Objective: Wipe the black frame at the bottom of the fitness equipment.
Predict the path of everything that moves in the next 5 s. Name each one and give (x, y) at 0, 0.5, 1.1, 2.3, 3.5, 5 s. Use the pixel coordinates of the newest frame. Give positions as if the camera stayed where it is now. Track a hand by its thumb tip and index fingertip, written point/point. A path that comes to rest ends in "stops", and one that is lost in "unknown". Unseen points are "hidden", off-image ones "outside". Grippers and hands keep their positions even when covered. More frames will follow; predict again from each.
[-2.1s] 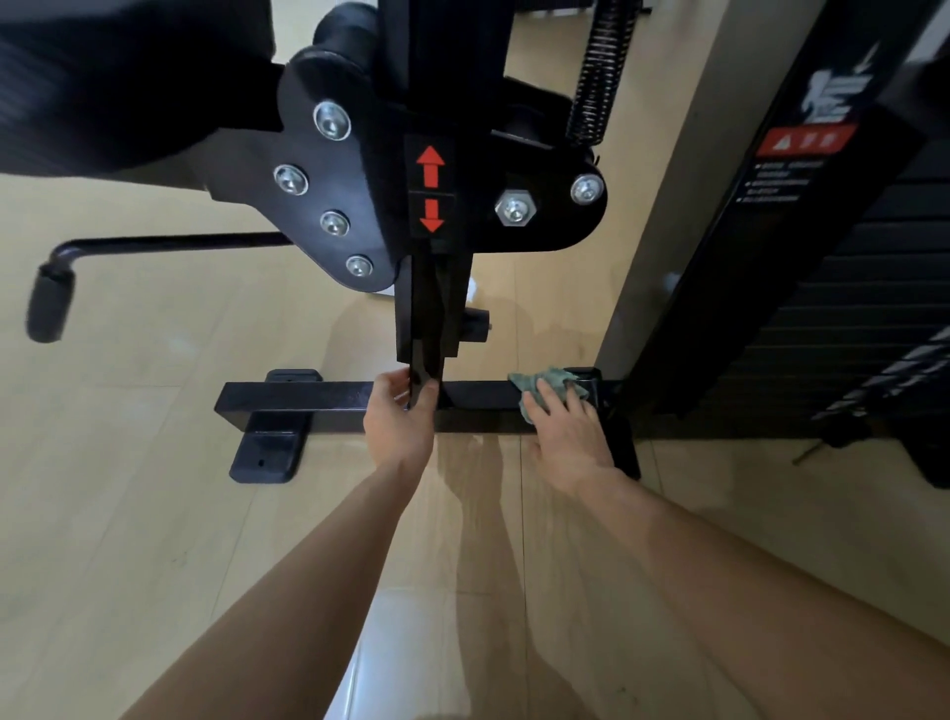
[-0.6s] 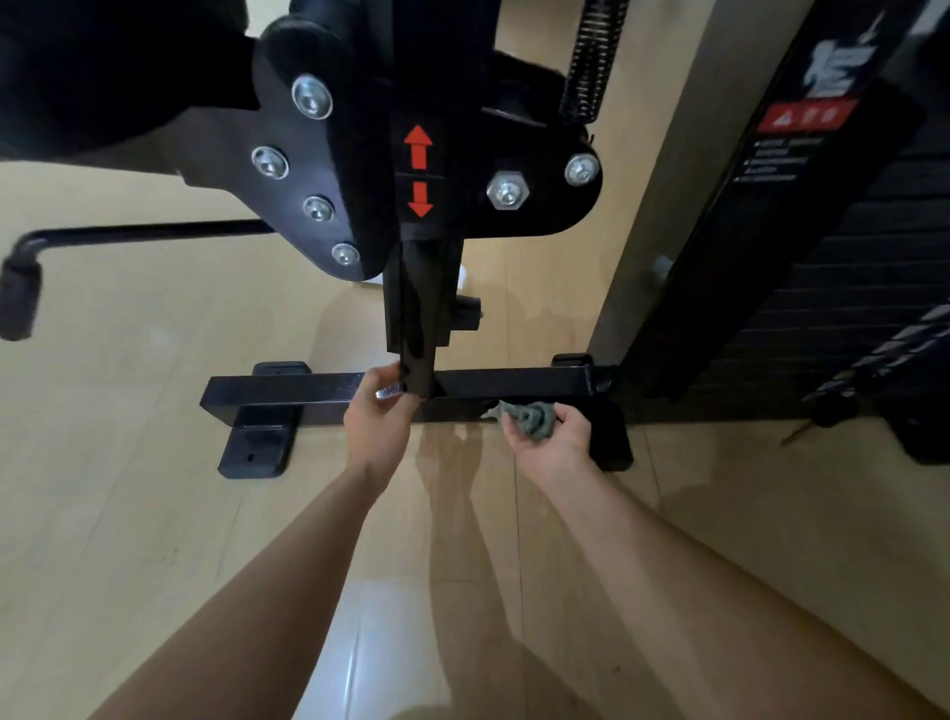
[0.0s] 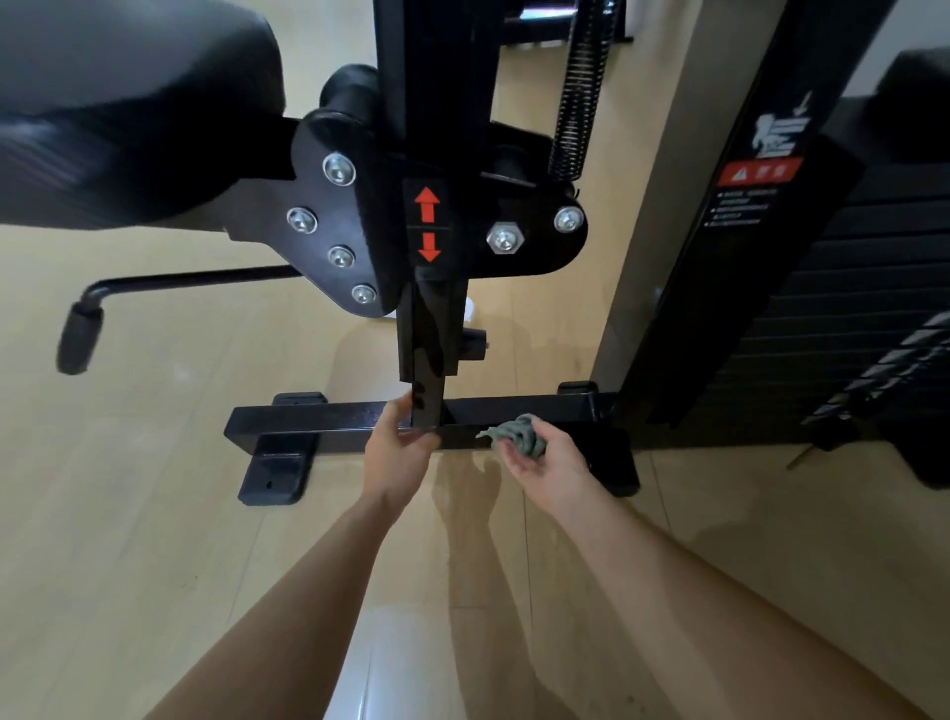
grey-green cleaning cloth: (518, 435) (599, 448) (622, 425) (725, 235) hidden hidden
left hand: (432, 437)/(420, 397) (586, 439)/(586, 425) (599, 381)/(594, 388) (688, 214)/(692, 203) unknown
right hand: (523, 421)/(523, 423) (618, 432)/(607, 424) (659, 412)/(664, 415) (768, 186)/(795, 173) unknown

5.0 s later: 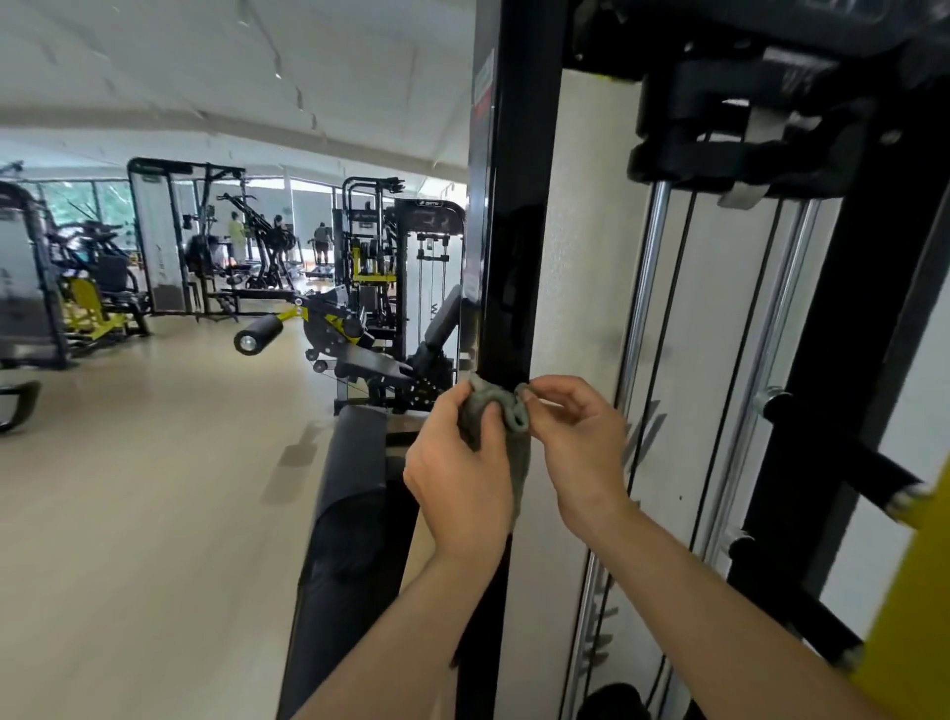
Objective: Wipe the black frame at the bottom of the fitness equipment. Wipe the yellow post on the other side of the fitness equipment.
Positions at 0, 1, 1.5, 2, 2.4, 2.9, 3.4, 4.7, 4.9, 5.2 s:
grey-green cleaning cloth: (503, 430) (527, 188) (535, 53) (526, 116) (514, 291) (636, 467) outside outside outside outside
left hand: (486, 400)/(468, 378) (502, 119)/(496, 95) outside (510, 61)/outside (492, 248)/(491, 217) (623, 419)/(610, 403) outside outside outside outside
right hand: (521, 394)/(526, 385) (544, 144)/(556, 117) (566, 2)/outside (570, 119)/(564, 101) (539, 285)/(536, 258) (704, 457)/(728, 446) outside outside outside outside

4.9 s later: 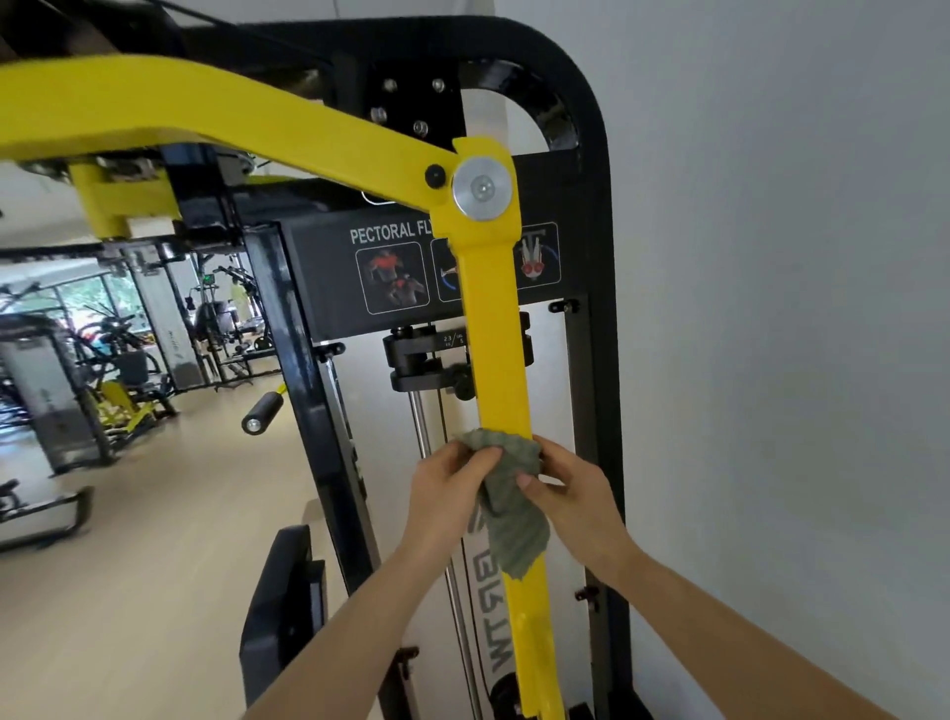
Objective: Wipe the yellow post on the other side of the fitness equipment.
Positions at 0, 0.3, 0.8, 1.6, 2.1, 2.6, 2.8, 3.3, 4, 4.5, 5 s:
grey-green cleaning cloth: (511, 496) (503, 433) (490, 326) (517, 523) (532, 609) (532, 611) (523, 560) (517, 459) (494, 163) (507, 207) (521, 319)
left hand: (492, 447)/(497, 446) (477, 377)/(489, 378) (462, 262)/(472, 262) (505, 486)/(509, 466) (527, 594)/(528, 594) (516, 590)/(529, 576) (508, 528)/(510, 505) (495, 431)/(485, 421) (475, 140)/(467, 109) (499, 183)/(500, 151) (519, 288)/(516, 281)
right hand: (521, 475)/(518, 442) (512, 407)/(509, 377) (503, 282)/(493, 257) (526, 494)/(522, 453) (554, 606)/(541, 565) (532, 589)/(539, 560) (529, 548)/(531, 522) (527, 428)/(525, 407) (520, 124)/(510, 108) (528, 211)/(518, 214) (548, 308)/(543, 300)

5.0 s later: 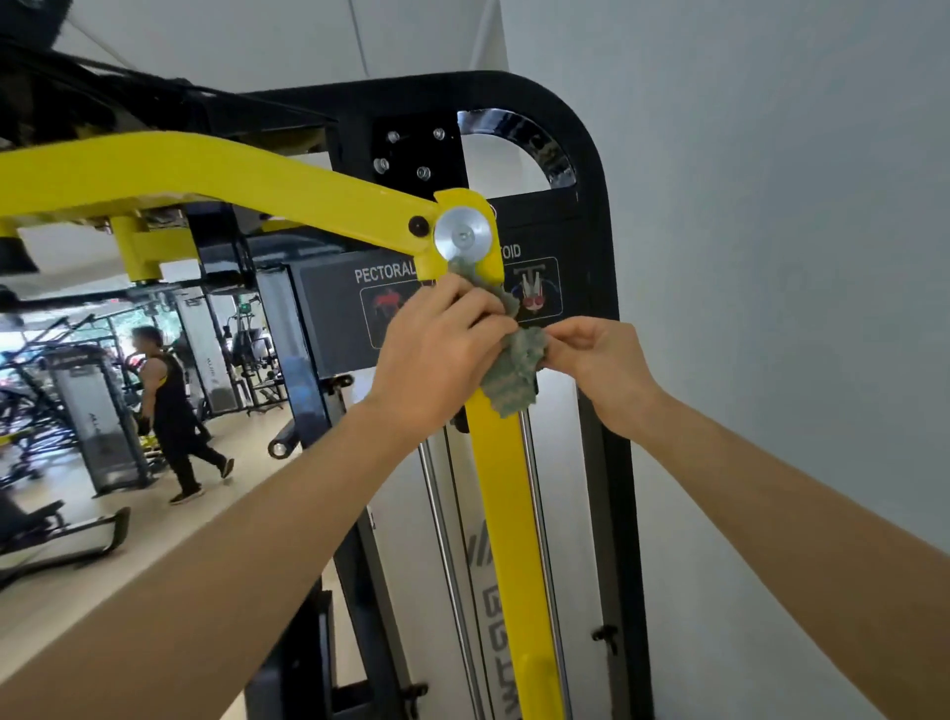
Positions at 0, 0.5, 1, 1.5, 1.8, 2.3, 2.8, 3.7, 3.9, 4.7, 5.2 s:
grey-green cleaning cloth: (511, 356) (516, 487) (542, 682) outside outside (472, 663) (518, 680) (542, 691) (534, 676) outside (528, 651)
left hand: (505, 327)/(503, 320) (511, 488)/(496, 483) (529, 669)/(512, 665) outside outside (464, 637)/(464, 642) (523, 700)/(519, 684) (548, 695)/(551, 662) (547, 682)/(543, 646) outside (528, 667)/(540, 634)
right hand: (539, 344)/(536, 335) (540, 476)/(538, 466) (579, 694)/(554, 662) outside outside (532, 703)/(557, 680) (541, 698)/(555, 698) (563, 686)/(568, 684) (565, 685)/(574, 681) (559, 687)/(567, 683) (558, 686)/(564, 681)

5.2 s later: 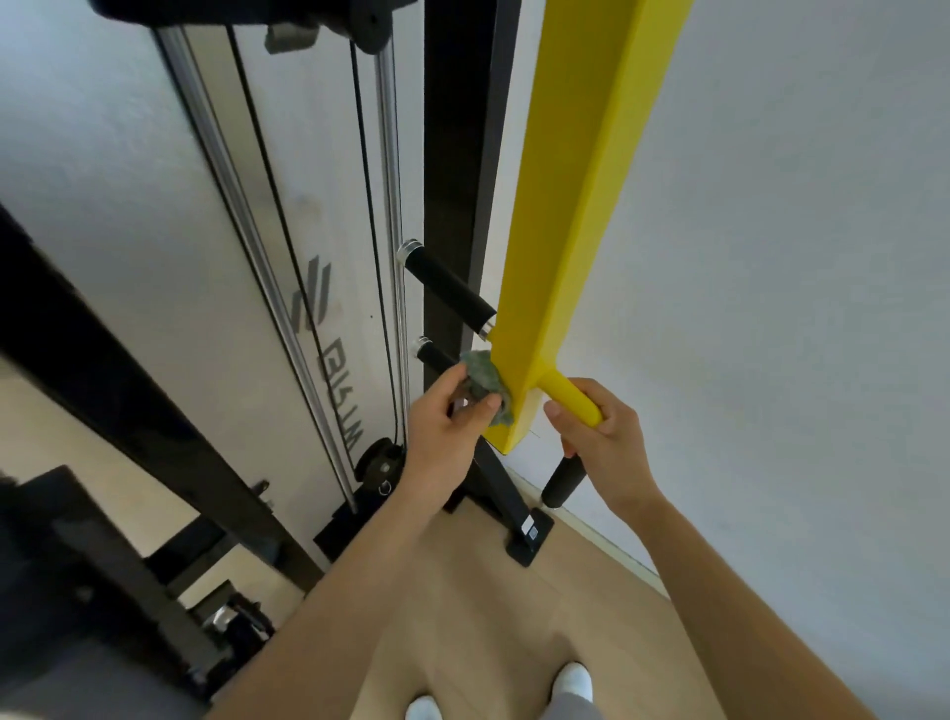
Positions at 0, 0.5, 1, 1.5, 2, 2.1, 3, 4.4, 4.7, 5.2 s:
grey-green cleaning cloth: (484, 384) (478, 409) (476, 387) (473, 379) (472, 460) (490, 484) (633, 419) (525, 398) (532, 432) (523, 404)
left hand: (495, 398)/(489, 363) (488, 404)/(489, 391) (443, 355)/(484, 355) (436, 330)/(493, 349) (458, 428)/(480, 433) (467, 452)/(487, 448) (575, 450)/(569, 441) (561, 433)/(558, 411) (568, 434)/(544, 424) (567, 439)/(543, 425)
right hand: (548, 398)/(548, 391) (552, 400)/(551, 390) (551, 398)/(551, 390) (551, 398)/(551, 390) (545, 405)/(544, 398) (549, 406)/(543, 399) (639, 405)/(631, 378) (536, 408)/(506, 388) (534, 437)/(523, 420) (534, 436)/(532, 419)

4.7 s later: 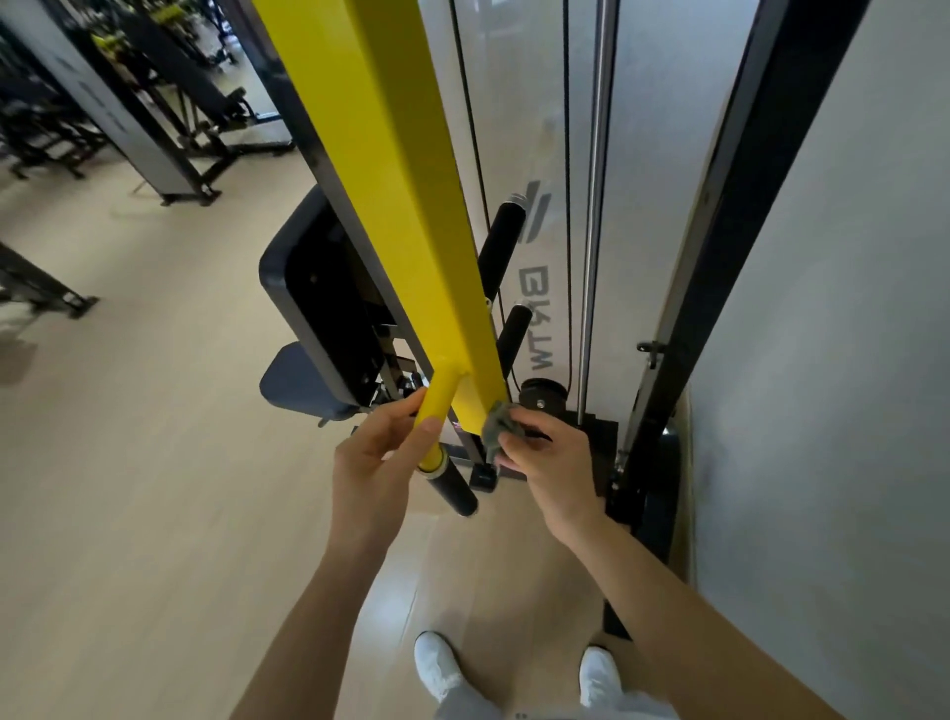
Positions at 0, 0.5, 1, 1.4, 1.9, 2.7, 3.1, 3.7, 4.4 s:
grey-green cleaning cloth: (500, 430) (501, 396) (495, 395) (495, 422) (534, 417) (504, 372) (506, 483) (587, 445) (659, 114)
left hand: (428, 416)/(432, 393) (427, 419)/(432, 394) (422, 426)/(429, 403) (418, 435)/(425, 411) (422, 445)/(427, 421) (419, 449)/(423, 418) (424, 444)/(424, 414) (552, 408)/(567, 396) outside
right hand: (501, 437)/(501, 413) (478, 423)/(492, 413) (465, 413)/(502, 380) (464, 428)/(499, 416) (519, 422)/(528, 397) (484, 381)/(489, 332) (496, 491)/(493, 471) (596, 426)/(594, 422) (717, 154)/(702, 174)

